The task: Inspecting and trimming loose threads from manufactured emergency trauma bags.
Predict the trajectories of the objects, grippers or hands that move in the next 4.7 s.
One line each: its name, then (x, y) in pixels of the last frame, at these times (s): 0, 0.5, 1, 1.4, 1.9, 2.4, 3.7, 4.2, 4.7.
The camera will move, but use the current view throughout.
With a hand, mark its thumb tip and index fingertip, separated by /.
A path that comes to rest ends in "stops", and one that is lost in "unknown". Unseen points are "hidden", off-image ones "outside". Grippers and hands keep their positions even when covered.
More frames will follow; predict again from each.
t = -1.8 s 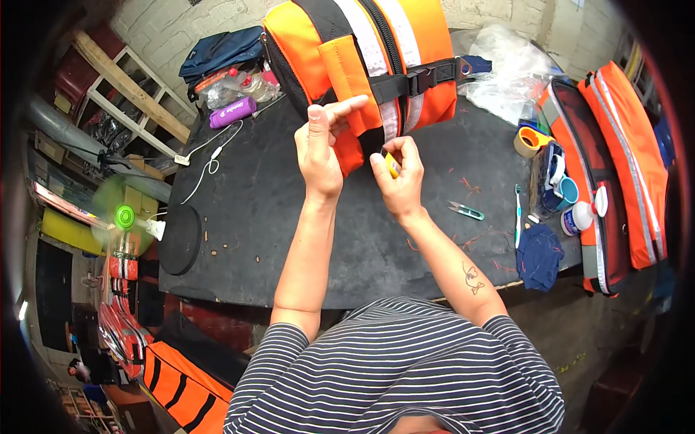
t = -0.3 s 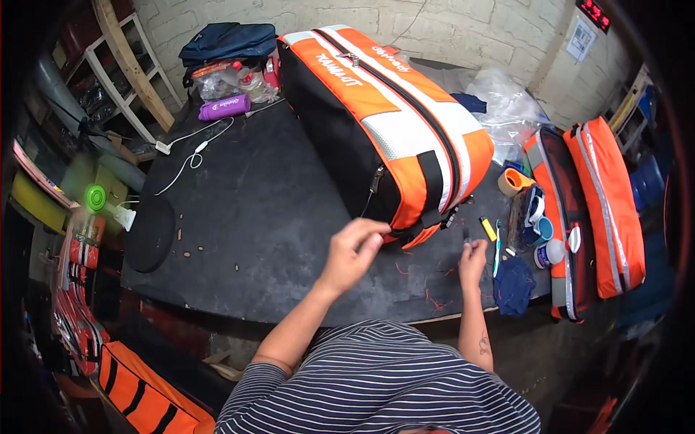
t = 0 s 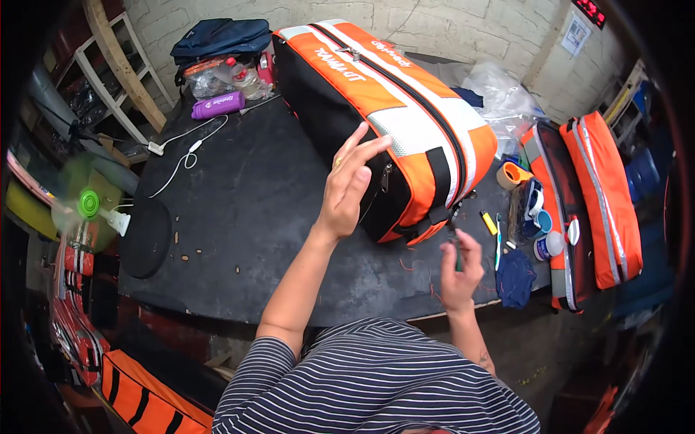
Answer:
large orange and black trauma kit bag: (386, 125) (374, 119) (371, 120) (371, 121) (363, 116) (343, 117) (348, 111) stops
green-handled thread snips: (456, 250) (420, 238) (417, 245) (418, 238) (453, 157) (381, 130) (429, 134) (422, 127) (419, 148)
left hand: (367, 167)/(383, 143) (384, 157)/(411, 144) (383, 157)/(412, 145) (385, 160)/(411, 144) (377, 158)/(370, 132) (397, 182)/(386, 183) (408, 130)/(400, 125) (404, 139)/(400, 128) (407, 136)/(398, 131)
right hand: (451, 247)/(458, 231) (416, 245)/(424, 230) (415, 250)/(420, 238) (416, 246)/(421, 234) (458, 170)/(452, 148) (393, 135)/(392, 129) (421, 147)/(429, 136) (419, 143)/(422, 140) (427, 150)/(414, 134)

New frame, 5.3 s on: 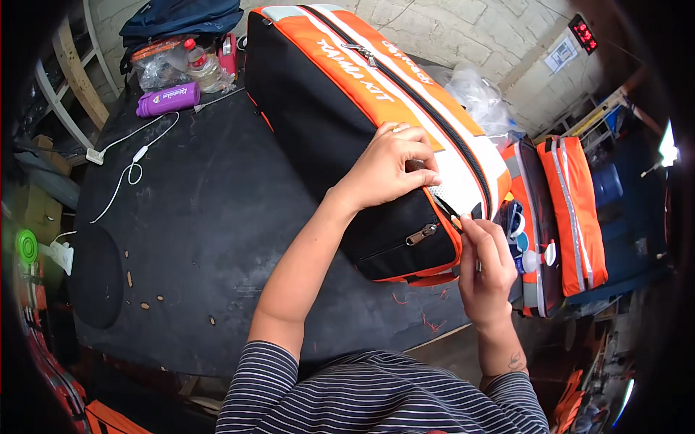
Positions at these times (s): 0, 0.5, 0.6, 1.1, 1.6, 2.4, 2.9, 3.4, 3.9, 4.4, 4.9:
large orange and black trauma kit bag: (367, 136) (377, 135) (375, 136) (366, 136) (403, 143) (429, 153) (427, 151) (422, 151) (413, 154) stops
green-handled thread snips: (455, 221) (464, 215) (457, 209) (482, 186) (453, 177) (431, 160) (453, 195) (447, 199) (467, 161) (474, 161) (478, 176)
left hand: (436, 183)/(428, 174) (430, 179)/(430, 169) (429, 174)/(430, 168) (420, 201)/(425, 195) (413, 189)/(418, 183) (409, 191)/(412, 185) (405, 195)/(405, 191) (409, 198)/(410, 194) (407, 203)/(408, 198) (410, 206)/(416, 189) (410, 199)/(411, 196)
right hand: (469, 241)/(466, 221) (478, 232)/(479, 216) (471, 226)/(470, 208) (504, 190)/(501, 181) (435, 200)/(458, 186) (429, 180)/(436, 178) (461, 195)/(466, 188) (457, 197)/(457, 188) (474, 170)/(482, 158) (481, 169)/(488, 151) (486, 183)/(494, 166)

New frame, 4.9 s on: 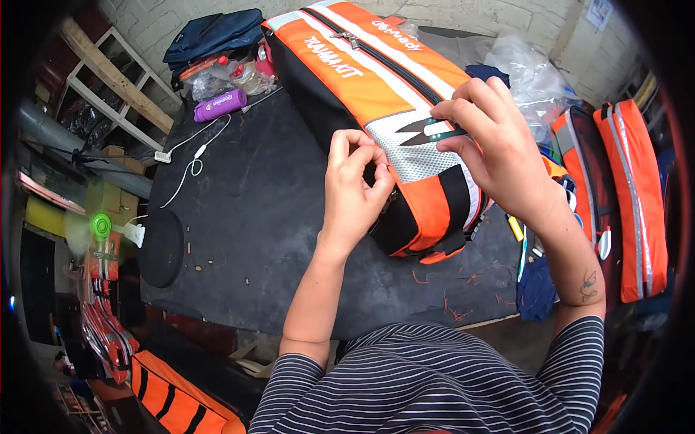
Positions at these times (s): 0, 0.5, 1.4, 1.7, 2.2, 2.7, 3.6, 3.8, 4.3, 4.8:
large orange and black trauma kit bag: (380, 119) (375, 117) (365, 108) (366, 111) (359, 117) (362, 125) (391, 115) (399, 117) stops
green-handled thread snips: (432, 131) (426, 125) (452, 98) (454, 96) (457, 145) (344, 224) (389, 219) (361, 231) (428, 177) (413, 176)
left hand: (382, 166)/(380, 163) (387, 172)/(385, 168) (395, 173)/(391, 153) (390, 169)/(391, 161) (371, 196)/(368, 174) (368, 210)/(370, 215) (443, 226)/(410, 199) (399, 221)/(382, 202) (389, 183)/(387, 160) (413, 180)/(410, 180)
right hand: (451, 139)/(447, 116) (444, 138)/(441, 111) (457, 111)/(458, 100) (457, 108)/(457, 100) (466, 142)/(461, 161) (410, 167)/(404, 158) (451, 182)/(437, 177) (436, 162)/(440, 166) (469, 207)/(462, 180) (457, 188)/(445, 162)

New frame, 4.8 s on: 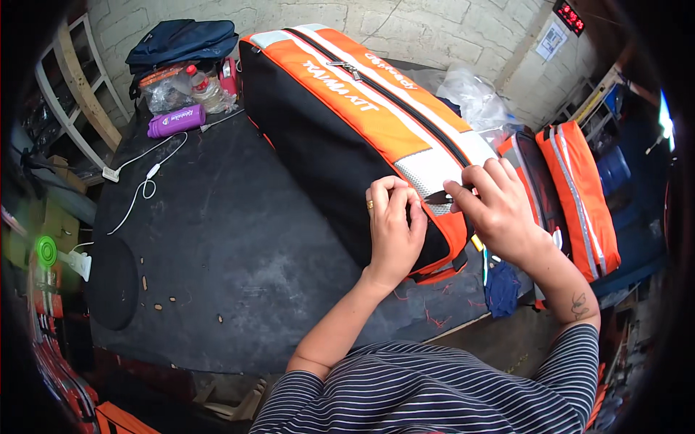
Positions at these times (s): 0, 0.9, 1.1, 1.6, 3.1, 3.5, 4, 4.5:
large orange and black trauma kit bag: (367, 143) (368, 148) (368, 148) (368, 148) (332, 181) (325, 206) (358, 207) (365, 218)
green-handled thread snips: (447, 196) (501, 157) (498, 222) hidden (457, 284) stops
left hand: (415, 202)/(413, 202) (391, 232)/(389, 222) (433, 245)/(422, 198) (455, 289)/(457, 266) (361, 303)/(389, 293) (183, 360)/(198, 333) (305, 251)/(269, 233) (322, 338)/(298, 275)
right hand: (463, 206)/(455, 185) (495, 176)/(497, 148) (492, 224)/(498, 210) (458, 272)/(475, 260) (362, 308)/(368, 254) (411, 157)/(394, 156) (428, 144)/(383, 150) (420, 217)/(390, 210)

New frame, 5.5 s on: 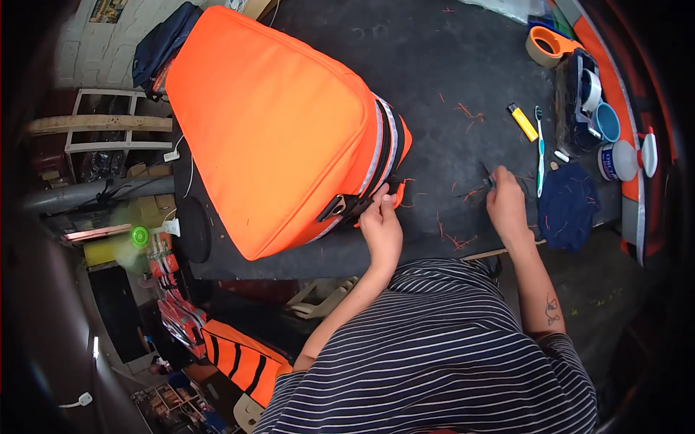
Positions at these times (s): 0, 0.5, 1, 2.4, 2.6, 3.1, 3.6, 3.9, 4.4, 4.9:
large orange and black trauma kit bag: (288, 136) (287, 137) (290, 137) (288, 137) (288, 140) (288, 149) (297, 149) (289, 146) (285, 135) (290, 125)
green-handled thread snips: (491, 178) (418, 176) (422, 179) (416, 179) (406, 180) (378, 183) (421, 177) (446, 174) (484, 171) (484, 171)
left hand: (387, 194)/(386, 186) (390, 181)/(389, 178) (389, 186)/(390, 186) (391, 184)/(396, 188) (392, 184)/(397, 186) (394, 183)/(396, 184) (412, 184)/(401, 182) (405, 183)/(400, 184) (281, 275)/(277, 266) (221, 247)/(233, 203)
right hand: (490, 191)/(492, 175) (397, 187)/(399, 177) (428, 191)/(425, 169) (422, 191)/(419, 171) (416, 188)/(408, 172) (399, 184)/(397, 172) (395, 193)/(402, 189) (402, 191)/(407, 181) (463, 150)/(466, 128) (386, 103)/(332, 66)

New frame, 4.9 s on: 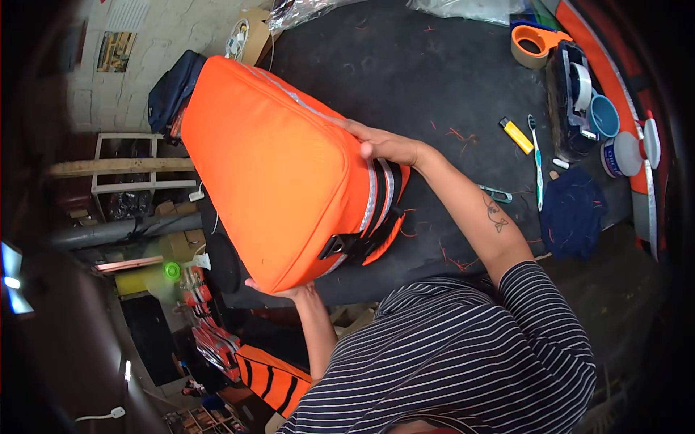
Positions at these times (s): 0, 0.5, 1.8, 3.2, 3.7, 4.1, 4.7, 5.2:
large orange and black trauma kit bag: (293, 174) (303, 162) (298, 152) (301, 156) (295, 143) (294, 159) (306, 155) (314, 158)
green-handled thread snips: (494, 194) (494, 194) (384, 123) (390, 148) (487, 155) stops
left hand: (245, 283)/(253, 243) (228, 277)/(233, 267) (338, 153)/(331, 131) (329, 155)/(322, 133) (219, 203)/(201, 186) (230, 257)/(244, 239) (255, 229)/(260, 214) (251, 192)/(256, 200)
right hand: (364, 154)/(321, 116) (436, 149)/(444, 139) (394, 132)/(395, 126) (400, 159)/(403, 147) (435, 132)/(441, 111) (347, 101)/(331, 105) (411, 145)/(405, 138) (390, 121)/(389, 99)

